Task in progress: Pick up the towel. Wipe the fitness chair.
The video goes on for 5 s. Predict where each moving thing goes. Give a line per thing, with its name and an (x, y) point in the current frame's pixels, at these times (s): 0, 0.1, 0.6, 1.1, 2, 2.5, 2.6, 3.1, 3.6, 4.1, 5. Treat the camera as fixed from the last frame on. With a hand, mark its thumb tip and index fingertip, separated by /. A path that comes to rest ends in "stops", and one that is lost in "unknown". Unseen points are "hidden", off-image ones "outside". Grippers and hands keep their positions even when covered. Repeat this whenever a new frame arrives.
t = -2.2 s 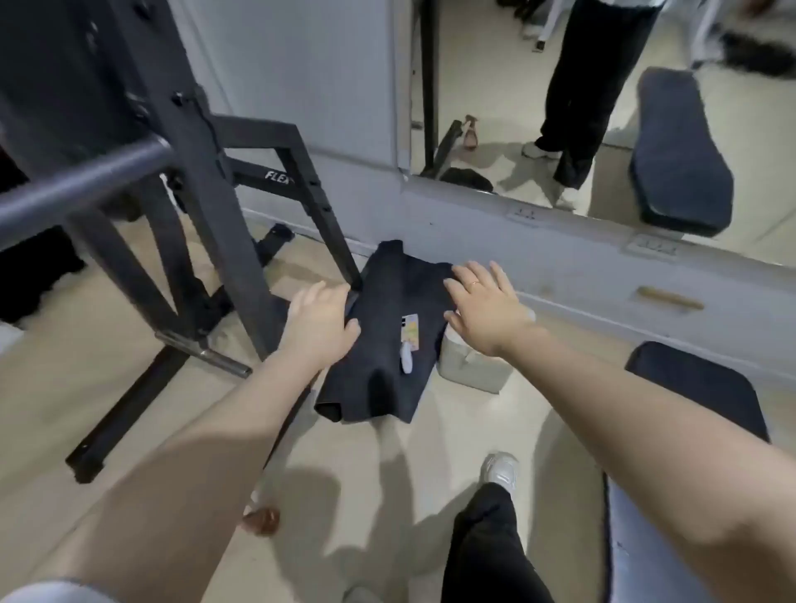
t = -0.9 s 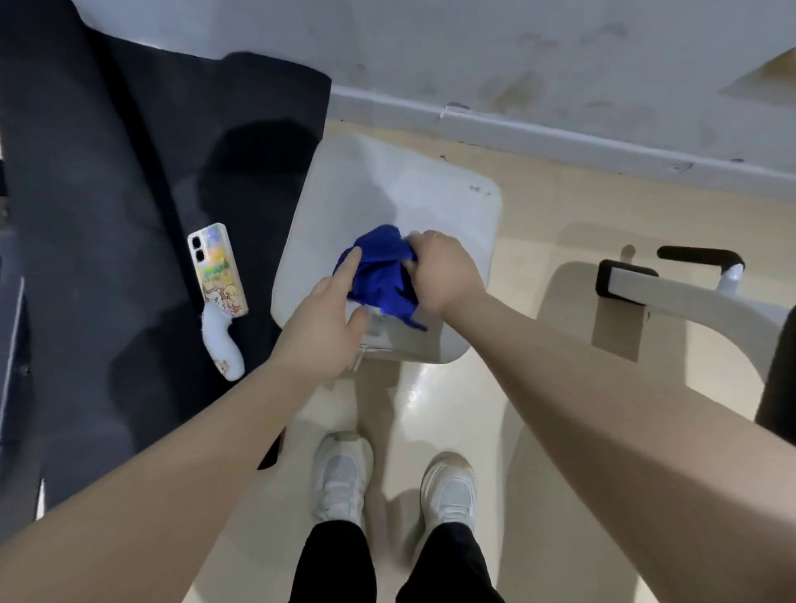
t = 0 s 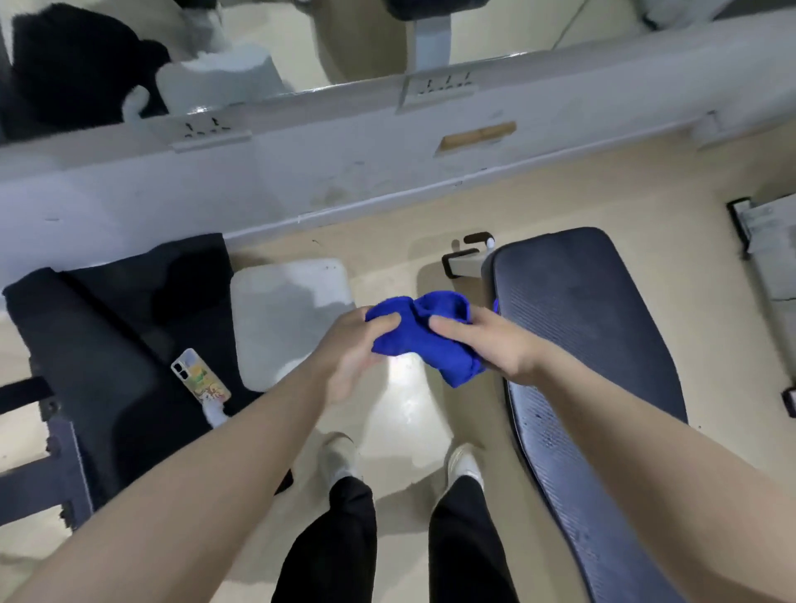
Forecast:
blue towel: (425, 333) (448, 348) (577, 345) (615, 321) (623, 255) (607, 242) (592, 254) (563, 255) (549, 256) (508, 266) (531, 302)
left hand: (402, 319)/(414, 315) (417, 315)/(439, 325) (534, 319)/(548, 313) (617, 310)/(625, 302) (555, 298)/(543, 232) (547, 305)/(537, 236) (547, 305)/(537, 237) (548, 302)/(538, 235) (538, 267)/(535, 236) (486, 255)/(501, 262) (501, 308)/(486, 260)
right hand: (425, 322)/(419, 328) (456, 357)/(446, 353) (625, 368)/(599, 350) (626, 320)/(611, 300) (608, 255)/(623, 241) (601, 249)/(602, 224) (580, 271)/(578, 243) (551, 275)/(549, 247) (545, 274)/(541, 246) (510, 289)/(497, 262) (535, 315)/(515, 299)

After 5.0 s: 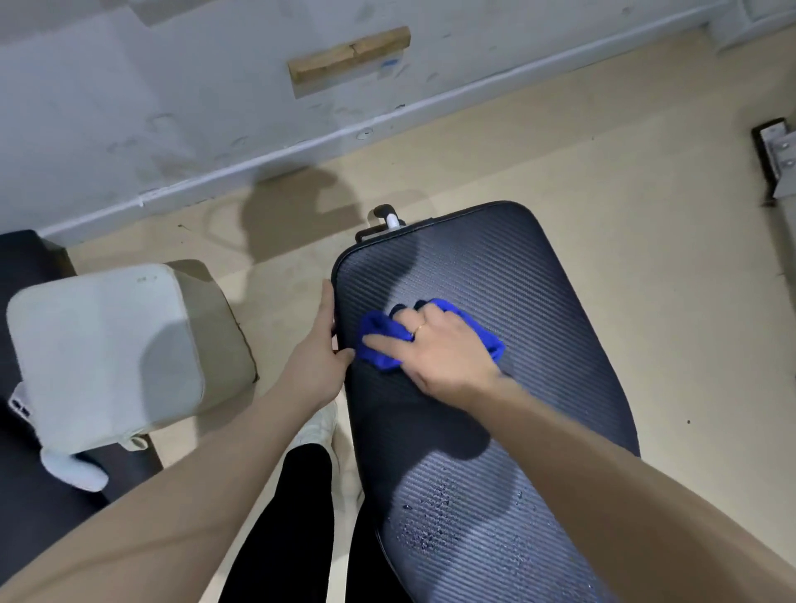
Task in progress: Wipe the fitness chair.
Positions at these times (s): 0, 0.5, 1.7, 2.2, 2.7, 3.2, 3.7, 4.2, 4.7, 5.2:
blue towel: (398, 336) (394, 344) (484, 335) (545, 340) (498, 363) (415, 434) (385, 449) (408, 386) (530, 352) (584, 340)
left hand: (351, 347)/(324, 272) (353, 346)/(304, 279) (435, 397)/(348, 340) (448, 378)/(351, 335) (424, 379)/(354, 332) (351, 409)/(381, 370) (354, 395)/(355, 358) (348, 371)/(341, 336) (352, 371)/(347, 340) (356, 378)/(348, 345)
right hand: (404, 356)/(371, 332) (392, 366)/(365, 338) (471, 364)/(459, 324) (533, 363)/(525, 323) (486, 386)/(478, 341) (377, 484)/(351, 451) (366, 477)/(347, 444) (414, 404)/(397, 370) (521, 361)/(526, 330) (574, 350)/(582, 321)

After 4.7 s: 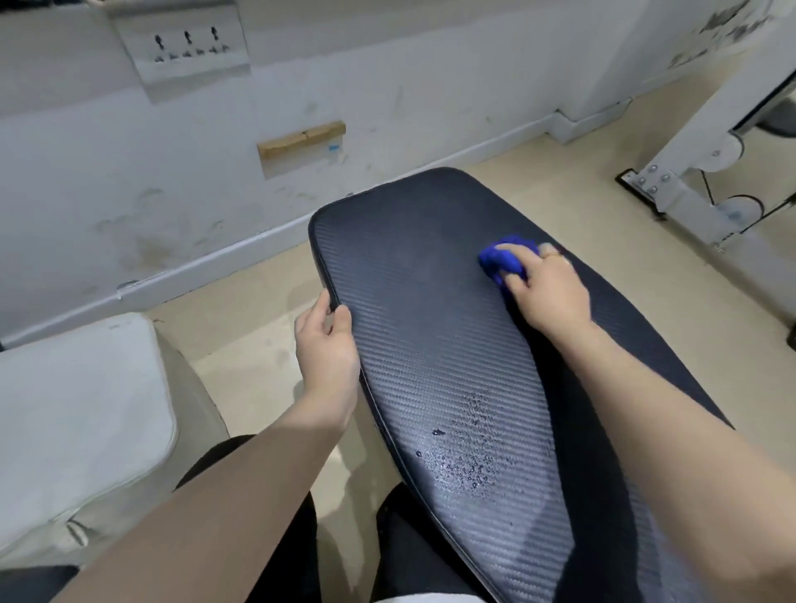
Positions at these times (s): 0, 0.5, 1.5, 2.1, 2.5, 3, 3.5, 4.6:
blue towel: (507, 259) (550, 246) (430, 377) (440, 455) (442, 436) (437, 456) (465, 526) (588, 397)
left hand: (342, 304)/(332, 288) (347, 308)/(335, 296) (345, 351)/(367, 346) (362, 374)/(395, 362) (359, 373)/(381, 358) (360, 368)/(378, 369) (364, 373)/(364, 356) (429, 440)/(371, 384)
right hand: (502, 268)/(495, 242) (546, 254)/(541, 233) (416, 400)/(400, 370) (444, 481)/(405, 456) (448, 466)/(407, 441) (436, 498)/(405, 461) (465, 559)/(430, 519) (580, 407)/(580, 380)

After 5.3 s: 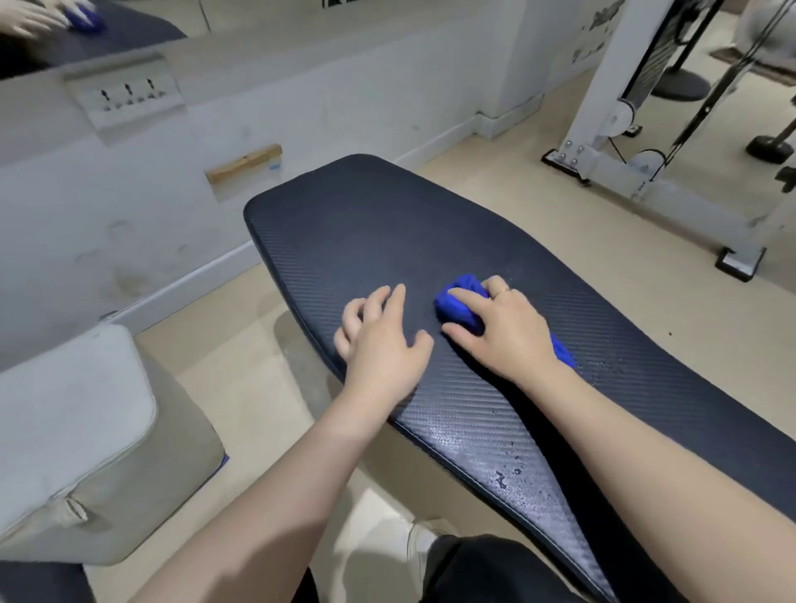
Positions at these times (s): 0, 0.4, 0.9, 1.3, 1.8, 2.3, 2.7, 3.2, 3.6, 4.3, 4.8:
blue towel: (466, 305) (520, 248) (523, 252) (463, 289) (388, 360) (399, 378) (407, 347) (430, 410) (449, 417) (500, 441) (521, 374)
left hand: (420, 325)/(400, 280) (490, 327)/(454, 278) (487, 334)/(455, 285) (472, 314)/(434, 270) (356, 364)/(334, 335) (353, 360)/(316, 334) (348, 362)/(315, 334) (347, 361)/(312, 335) (359, 387)/(301, 383) (412, 424)/(369, 393) (405, 425)/(367, 410)
right hand: (450, 319)/(453, 288) (517, 258)/(510, 241) (517, 260)/(510, 245) (454, 302)/(447, 277) (383, 381)/(365, 350) (393, 400)/(378, 369) (406, 363)/(389, 330) (440, 429)/(406, 406) (463, 439)/(420, 412) (520, 457)/(468, 436) (533, 390)/(493, 363)

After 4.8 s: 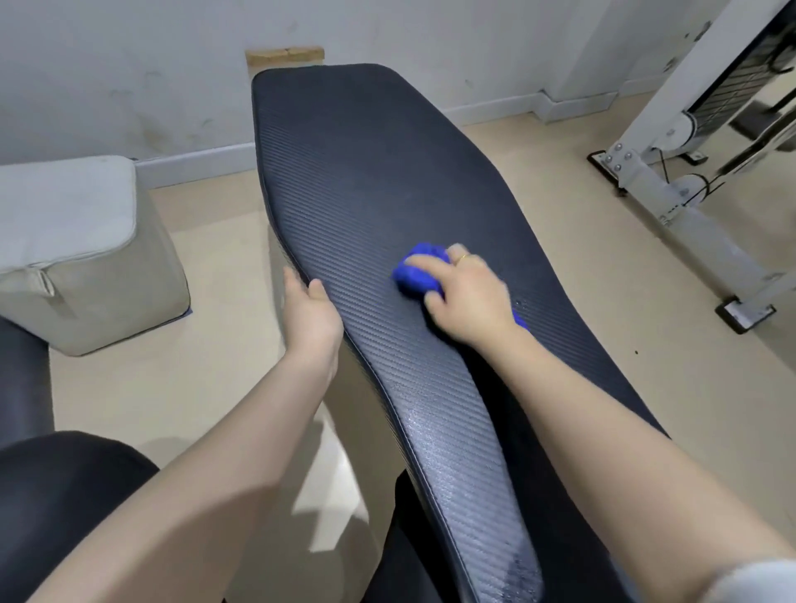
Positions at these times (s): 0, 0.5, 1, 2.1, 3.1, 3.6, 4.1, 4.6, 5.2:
blue towel: (425, 271) (484, 247) (531, 241) (373, 311) (417, 436) (440, 433) (483, 386) (553, 314) (514, 323)
left hand: (312, 281)/(290, 266) (336, 300)/(322, 287) (333, 301)/(311, 267) (316, 263)/(314, 263) (328, 335)/(344, 324) (357, 354)/(346, 332) (383, 369)/(362, 334) (381, 363)/(350, 328) (378, 359)/(352, 334)
right hand: (429, 287)/(407, 256) (488, 265)/(474, 234) (540, 260)/(529, 233) (372, 330)/(353, 306) (432, 458)/(389, 443) (459, 456)/(419, 428) (497, 415)/(470, 374) (556, 334)/(554, 297) (515, 335)/(509, 309)

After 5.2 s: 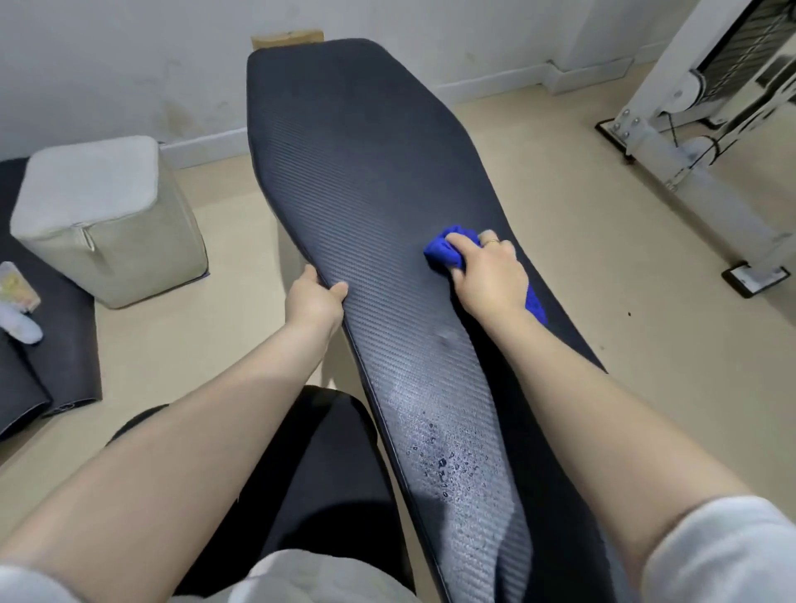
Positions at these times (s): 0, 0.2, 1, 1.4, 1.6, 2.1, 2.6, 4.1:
blue towel: (458, 252) (387, 332) (454, 312) (445, 337) (424, 360) (442, 419) (461, 377) (433, 387)
left hand: (341, 284)/(324, 267) (342, 285)/(334, 277) (358, 344)/(365, 322) (362, 345)/(346, 322) (361, 348)/(337, 328) (366, 365)/(345, 327) (379, 340)/(338, 318) (362, 380)/(364, 370)
right hand: (457, 262)/(454, 241) (386, 349)/(368, 322) (456, 328)/(451, 295) (443, 351)/(444, 322) (420, 378)/(425, 344) (441, 447)/(441, 397) (457, 397)/(457, 352) (437, 412)/(431, 370)

